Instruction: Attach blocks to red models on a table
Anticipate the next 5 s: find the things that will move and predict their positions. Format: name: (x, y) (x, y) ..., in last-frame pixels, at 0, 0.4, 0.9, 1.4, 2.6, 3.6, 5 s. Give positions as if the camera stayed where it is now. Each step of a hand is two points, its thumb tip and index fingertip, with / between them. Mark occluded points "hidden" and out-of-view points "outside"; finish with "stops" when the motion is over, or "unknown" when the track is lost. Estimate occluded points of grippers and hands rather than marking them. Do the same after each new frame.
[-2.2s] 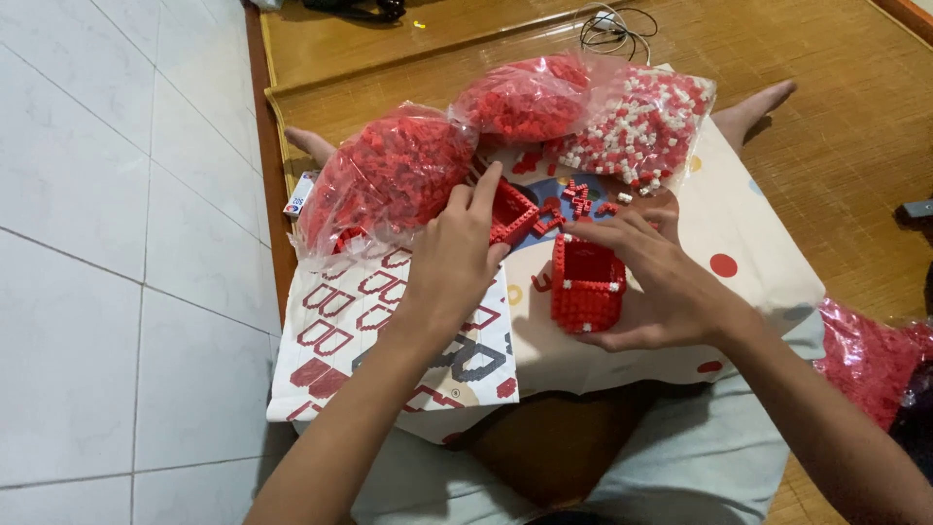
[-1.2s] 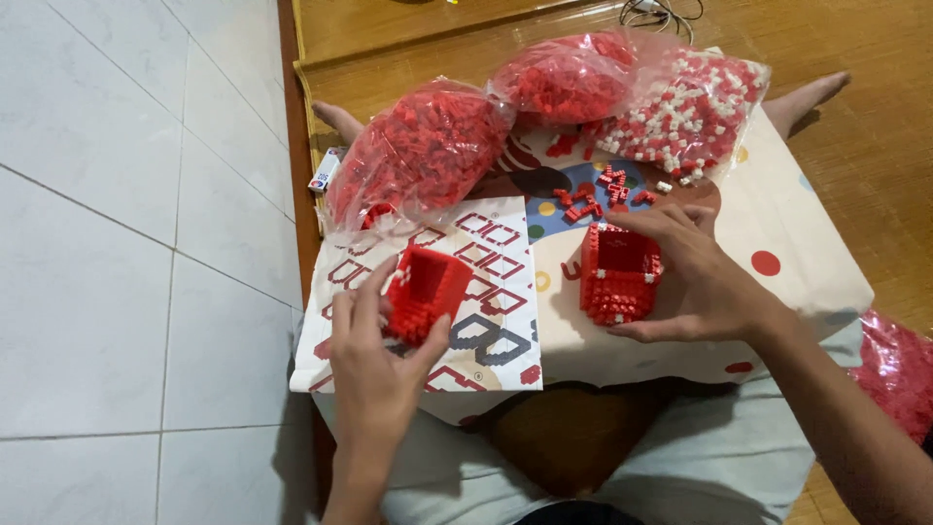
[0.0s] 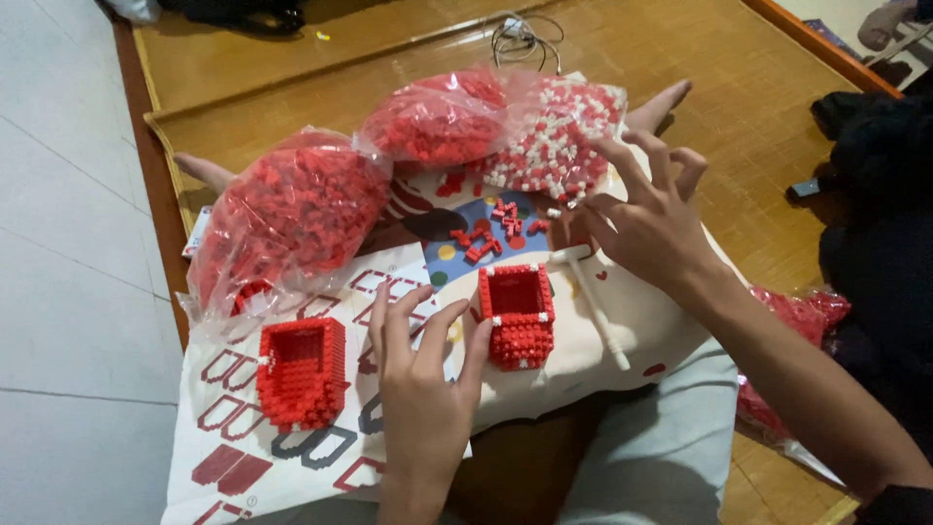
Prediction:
tiny white block: hidden hidden (585, 204) (569, 413) hidden hidden hidden
left hand: (485, 328)/(467, 307) (478, 326)/(455, 300) (529, 415)/(518, 421) (577, 433)/(576, 418) (449, 317)/(461, 312) (468, 351)/(480, 342) (464, 347)/(474, 337)
right hand: (579, 202)/(587, 205) (577, 192)/(586, 185) (583, 204)/(589, 200) (573, 423)/(572, 407) (572, 197)/(574, 181) (571, 200)/(587, 194) (562, 181)/(571, 173)

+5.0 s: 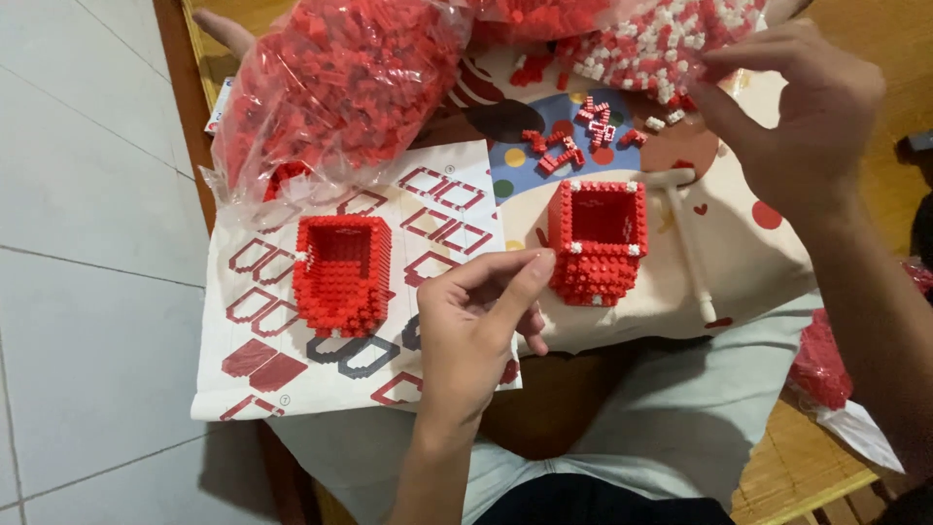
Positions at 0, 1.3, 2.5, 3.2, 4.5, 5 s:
tiny red block: (694, 73) (560, 258) (556, 260) (557, 261) (562, 271) (567, 291)
left hand: (549, 263)/(556, 254) (546, 270)/(550, 258) (546, 270)/(550, 259) (548, 271)/(552, 259) (551, 279)/(557, 266) (557, 296)/(570, 290)
right hand: (692, 72)/(712, 60) (564, 263)/(572, 255) (564, 257)/(565, 256) (559, 265)/(565, 255) (566, 289)/(570, 266) (575, 318)/(577, 298)

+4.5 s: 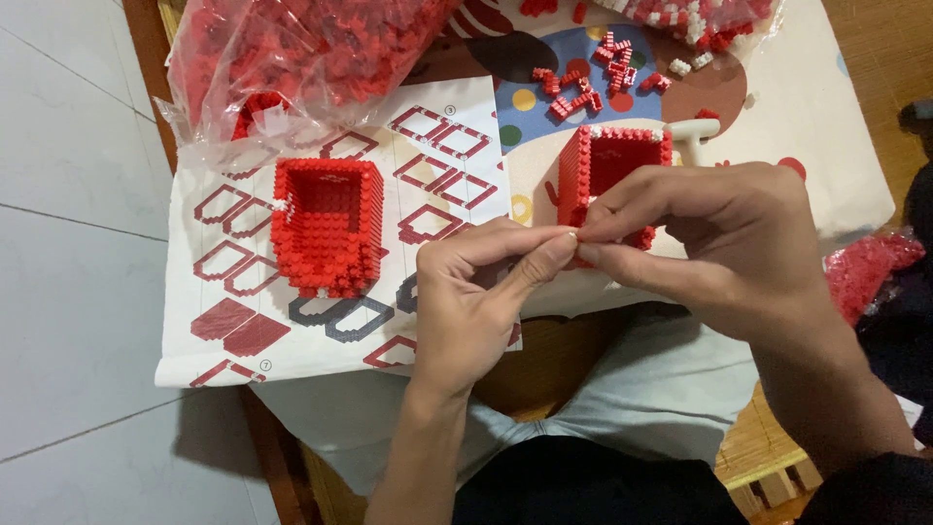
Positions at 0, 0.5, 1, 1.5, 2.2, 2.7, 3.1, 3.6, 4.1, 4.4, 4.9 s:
tiny white block: (573, 232) (572, 235) (570, 238) (564, 235) (545, 220) (565, 234) (580, 245) (600, 259) (610, 268) (607, 263) (607, 261)
tiny red block: (580, 238) (588, 261) hidden hidden hidden (564, 214) (585, 234) (613, 260) (622, 271) (619, 266) (619, 263)
tiny white block: hidden hidden hidden hidden hidden hidden (646, 220) (643, 253) (640, 282) (634, 278) (628, 275)
left hand: (569, 246)/(575, 232) (576, 266)/(591, 260) (566, 244)/(582, 245) (560, 241)/(577, 243) (560, 228)/(567, 231) (552, 213)/(564, 216) (569, 222)/(575, 222) (609, 273)/(610, 263) (618, 281)/(614, 267) (616, 275)/(611, 266) (615, 268)/(612, 263)
right hand: (584, 257)/(591, 232) (596, 291)/(599, 269) (577, 249)/(571, 219) (583, 222)/(576, 229) (789, 63)/(796, 49) (717, 115)/(743, 106) (641, 235)/(637, 207) (662, 245)/(660, 235) (638, 301)/(646, 278) (636, 289)/(642, 274) (633, 282)/(632, 263)

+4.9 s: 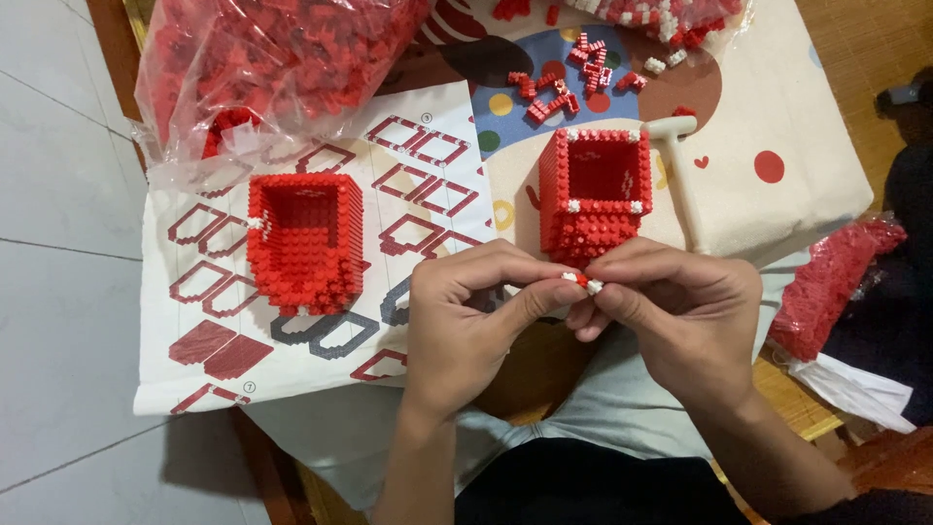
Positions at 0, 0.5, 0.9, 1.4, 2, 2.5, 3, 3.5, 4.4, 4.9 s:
right hand: (598, 294)/(596, 276) (593, 293)/(593, 276) (591, 292)/(594, 274) (591, 290)/(593, 276) (583, 290)/(584, 274) (584, 302)/(590, 286) (589, 291)/(589, 276) (593, 293)/(596, 281) (585, 295)/(588, 280) (575, 291)/(582, 275)

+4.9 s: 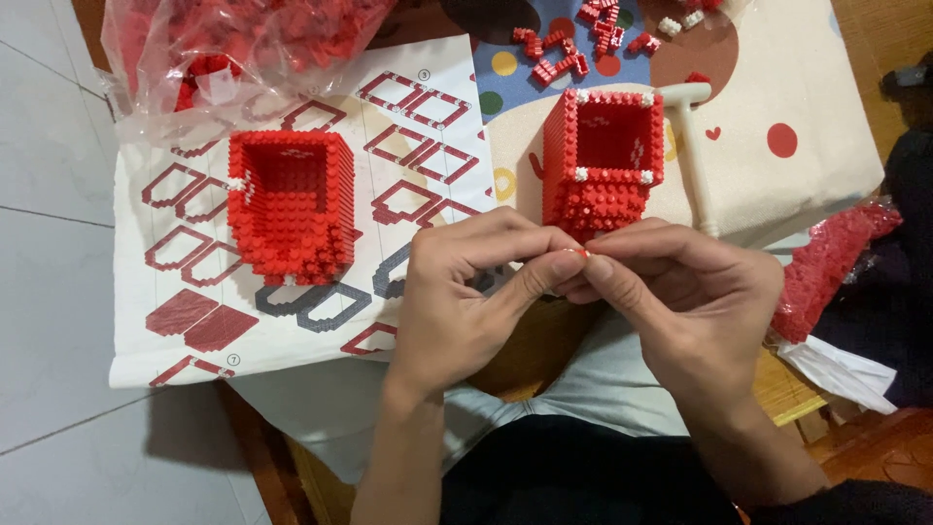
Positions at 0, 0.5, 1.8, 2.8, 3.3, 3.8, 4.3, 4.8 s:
tiny white block: (570, 251) (572, 261) (574, 284) (568, 272) (567, 271) (570, 267) (550, 259) (557, 240)
tiny red block: (582, 252) (582, 263) (583, 288) (579, 275) (579, 274) (581, 266) hidden hidden
tiny white block: (589, 255) (591, 263) (593, 291) (589, 278) (590, 275) hidden hidden hidden
tiny red block: hidden hidden hidden hidden hidden (694, 4) outside (636, 113)
left hand: (578, 260)/(583, 250) (578, 269)/(587, 264) (594, 308)/(582, 293) (584, 290)/(579, 280) (586, 289)/(578, 278) (590, 274)/(580, 275) (576, 266)/(566, 260) (578, 253)/(569, 234)
right hand: (585, 266)/(593, 249) (587, 276)/(598, 259) outside outside/(729, 6) outside outside/(713, 7) outside (622, 134)/(649, 110)

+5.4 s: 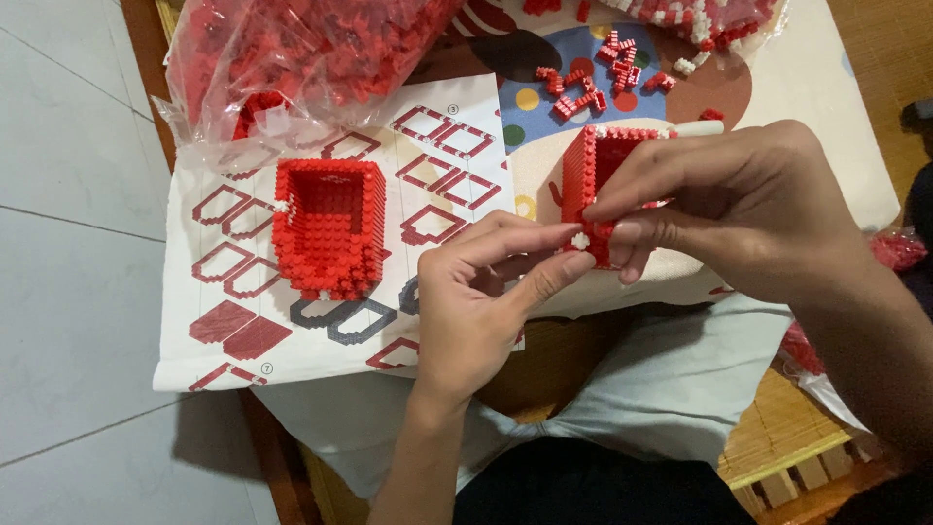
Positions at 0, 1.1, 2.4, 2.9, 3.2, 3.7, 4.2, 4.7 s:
tiny red block: (602, 229) (592, 238) (583, 239) (584, 245) (585, 248) stops
left hand: (583, 261)/(575, 227) (588, 258)/(577, 237) (585, 259)/(568, 240) (587, 266)/(570, 243) stops
right hand: (615, 238)/(599, 215) (593, 243)/(587, 232) (582, 239)/(579, 225) (577, 240)/(576, 230) (592, 255)/(581, 236) (598, 259)/(582, 248) (605, 252)/(584, 241) (602, 252)/(586, 239)

